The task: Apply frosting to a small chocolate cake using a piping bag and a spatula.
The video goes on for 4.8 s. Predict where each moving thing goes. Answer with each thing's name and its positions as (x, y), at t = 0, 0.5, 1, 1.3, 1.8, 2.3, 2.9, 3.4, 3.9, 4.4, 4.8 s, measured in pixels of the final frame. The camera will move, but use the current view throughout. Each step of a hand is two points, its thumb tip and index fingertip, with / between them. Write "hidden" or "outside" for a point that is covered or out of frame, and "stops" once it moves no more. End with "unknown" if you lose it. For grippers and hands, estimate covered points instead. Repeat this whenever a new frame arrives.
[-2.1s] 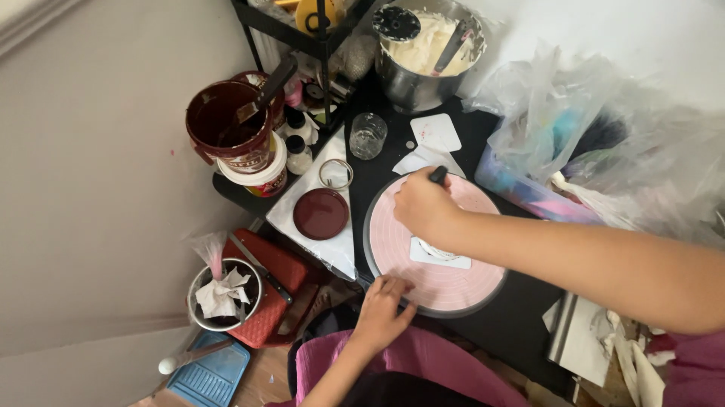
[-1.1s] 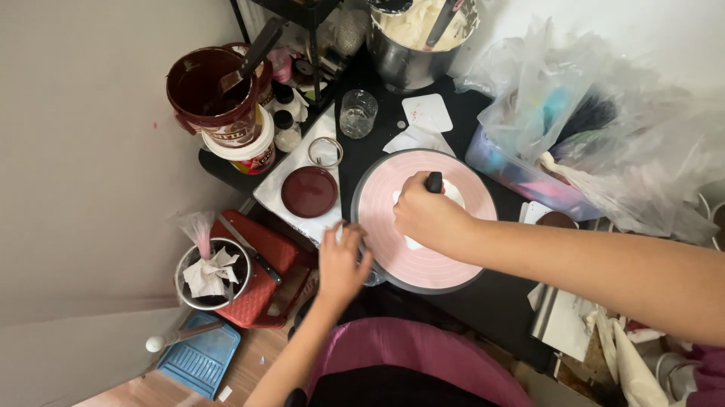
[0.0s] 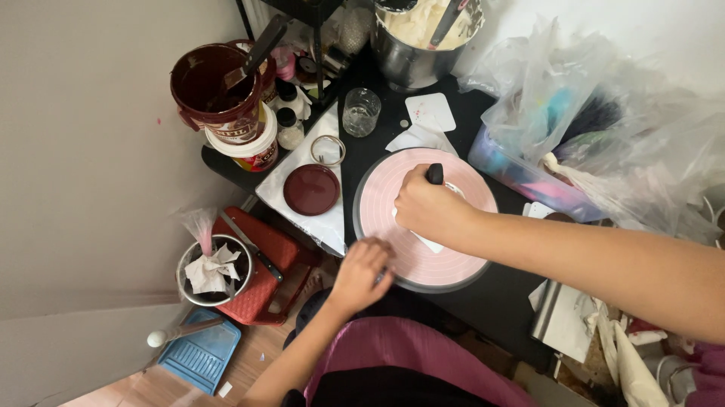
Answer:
pink cake turntable: (426, 220) (417, 223) (414, 223) (414, 223) (414, 223) (414, 223) (415, 232) stops
small black-handled spatula: (435, 177) (604, 274) outside (588, 392) (571, 378) (573, 382) stops
metal bench scraper: (564, 320) (564, 320) (568, 320) (574, 319) (571, 305) (606, 350) (520, 254) (500, 242) (492, 249) stops
left hand: (398, 267)/(393, 258) (435, 304)/(441, 297) (556, 377)/(559, 328) (554, 365)/(564, 328) (545, 337)/(564, 313) (595, 393)/(609, 351) (407, 302)/(412, 296) (377, 265)/(380, 248) (408, 313)/(410, 301) (403, 305)/(406, 294) (415, 320)/(418, 298)
right hand: (427, 189)/(434, 198) (645, 288)/(654, 281) outside (592, 397)/(611, 396) (583, 378)/(594, 381) (550, 340)/(609, 350) (513, 275)/(515, 268) (489, 260)/(491, 254) (482, 274)/(490, 250) (478, 277)/(493, 254) (477, 276)/(486, 257)

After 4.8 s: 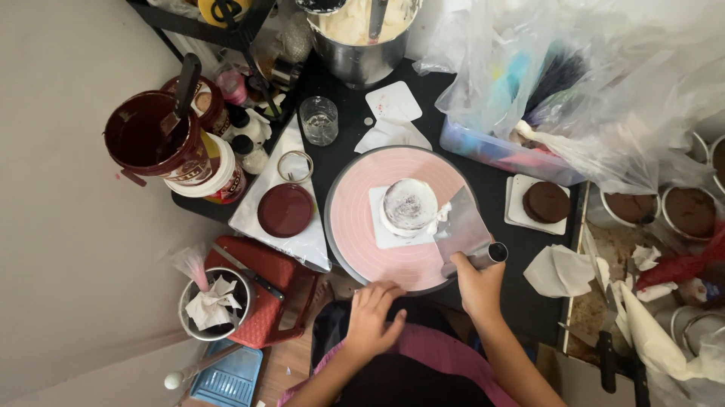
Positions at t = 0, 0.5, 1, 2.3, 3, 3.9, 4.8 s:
left hand: (404, 313)/(404, 290) (395, 302)/(393, 279) (385, 285)/(380, 263) (388, 287)/(383, 263) (408, 306)/(402, 286) (407, 310)/(403, 287) (410, 307)/(408, 285)

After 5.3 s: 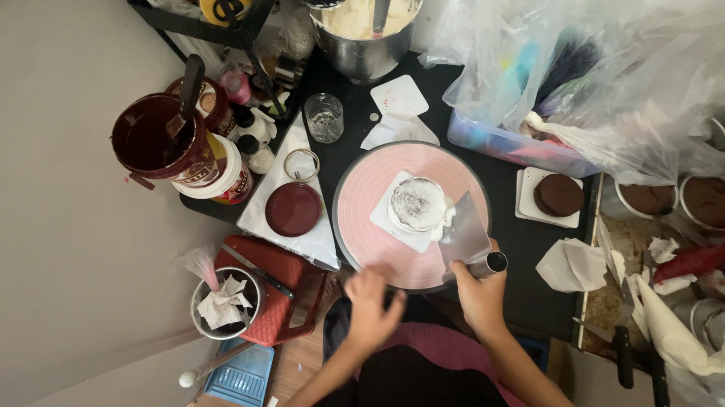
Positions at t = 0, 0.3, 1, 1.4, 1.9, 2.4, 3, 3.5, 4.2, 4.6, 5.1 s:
metal bench scraper: (468, 236) (466, 235) (467, 236) (466, 235) (468, 235) (468, 234) (470, 236) (468, 235) (469, 237) (470, 237) (517, 250)
left hand: (401, 290)/(398, 273) (414, 307)/(413, 287) (390, 282)/(382, 265) (401, 293)/(400, 279) (393, 285)/(386, 266) (393, 287)/(387, 267) (423, 312)/(424, 294) (409, 297)/(404, 280) (406, 297)/(401, 282) (402, 291)/(395, 275) (416, 310)/(416, 295)
right hand: (455, 265)/(465, 238) (454, 264)/(464, 240) (453, 264)/(463, 238) (453, 264)/(464, 240) (455, 263)/(467, 237) (455, 262)/(466, 239) (455, 264)/(466, 243) (455, 263)/(465, 241) (454, 265)/(466, 240) (455, 265)/(466, 241) (511, 280)/(524, 251)

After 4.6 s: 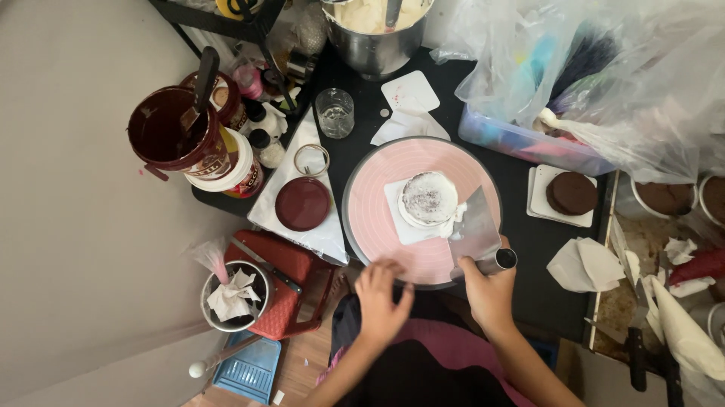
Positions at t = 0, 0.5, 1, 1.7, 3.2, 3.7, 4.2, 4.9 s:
pink cake turntable: (421, 213) (422, 212) (401, 214) (401, 214) (401, 214) (401, 214) (396, 223) (403, 233)
metal bench scraper: (478, 233) (526, 246) (563, 320) (499, 286) (393, 258) (395, 279) (318, 263) (324, 253)
long black-handled offset spatula: (634, 319) (634, 319) (634, 319) (628, 325) (580, 326) (459, 301) (494, 246) (428, 254)
left hand: (410, 286)/(403, 271) (424, 305)/(424, 291) (525, 295)/(538, 301) (497, 263)/(522, 266) (375, 234)/(376, 222) (384, 254)/(385, 232) (315, 253)/(330, 245) (299, 242)/(303, 239)
right hand: (464, 260)/(475, 237) (520, 276)/(533, 247) (521, 340)/(538, 318) (604, 335)/(622, 342) (619, 357)/(606, 322) (493, 316)/(471, 323) (527, 272)/(525, 252) (464, 266)/(462, 246)

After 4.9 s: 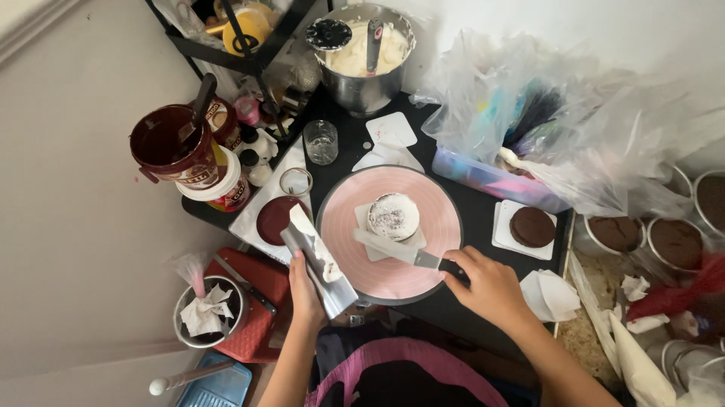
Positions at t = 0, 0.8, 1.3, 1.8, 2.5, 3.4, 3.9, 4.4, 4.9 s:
metal bench scraper: (318, 262) (325, 276) (319, 279) (317, 269) (323, 280) (319, 283) (343, 282) (382, 281) (473, 284)
long black-handled offset spatula: (413, 257) (422, 229) (421, 236) (412, 239) (416, 236) (445, 223) (460, 226) (439, 279) (640, 339)
left hand: (296, 248)/(299, 249) (304, 262)/(319, 263) (299, 267)/(319, 269) (295, 258)/(311, 255) (304, 266)/(326, 271) (301, 269)/(323, 274) (323, 264)/(334, 258) (371, 252)/(374, 247) (481, 260)/(482, 266)
right hand: (448, 276)/(446, 258) (455, 252)/(457, 235) (456, 264)/(457, 245) (448, 268)/(448, 246) (456, 271)/(455, 249) (474, 264)/(479, 245) (484, 267)/(491, 248) (476, 314)/(469, 292) (629, 387)/(643, 378)

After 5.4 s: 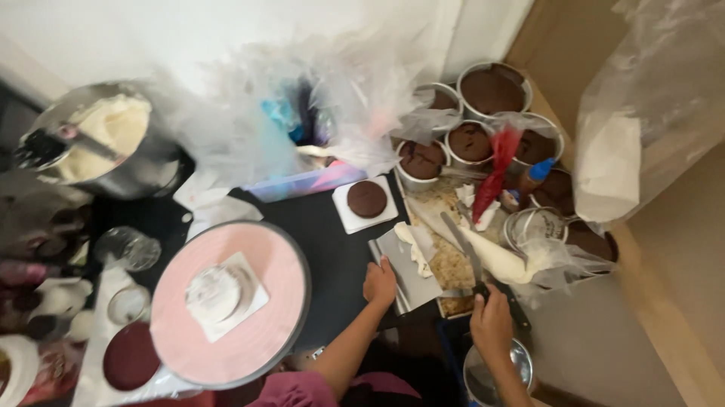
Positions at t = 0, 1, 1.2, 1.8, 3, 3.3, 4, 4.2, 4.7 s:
small black-handled spatula: (461, 294) (461, 294) (461, 294) hidden (462, 303) (454, 302) (441, 306) (431, 316) (318, 368)
long black-handled offset spatula: (470, 262) (449, 288) stops
left hand: (383, 256)/(381, 272) (389, 271)/(388, 266) (370, 318)/(372, 311) (224, 368)/(198, 352) (331, 363)/(330, 350) (430, 318)/(418, 318) (409, 320)/(387, 306) (373, 341)/(354, 321) (284, 376)/(249, 347)
right hand: (477, 296)/(488, 285) (471, 312)/(477, 294) (463, 311)/(476, 290) (272, 325)/(270, 300) (479, 301)/(473, 291) (473, 293)/(464, 290) (475, 305)/(473, 286) (475, 308)/(477, 285) (358, 370)/(360, 364)

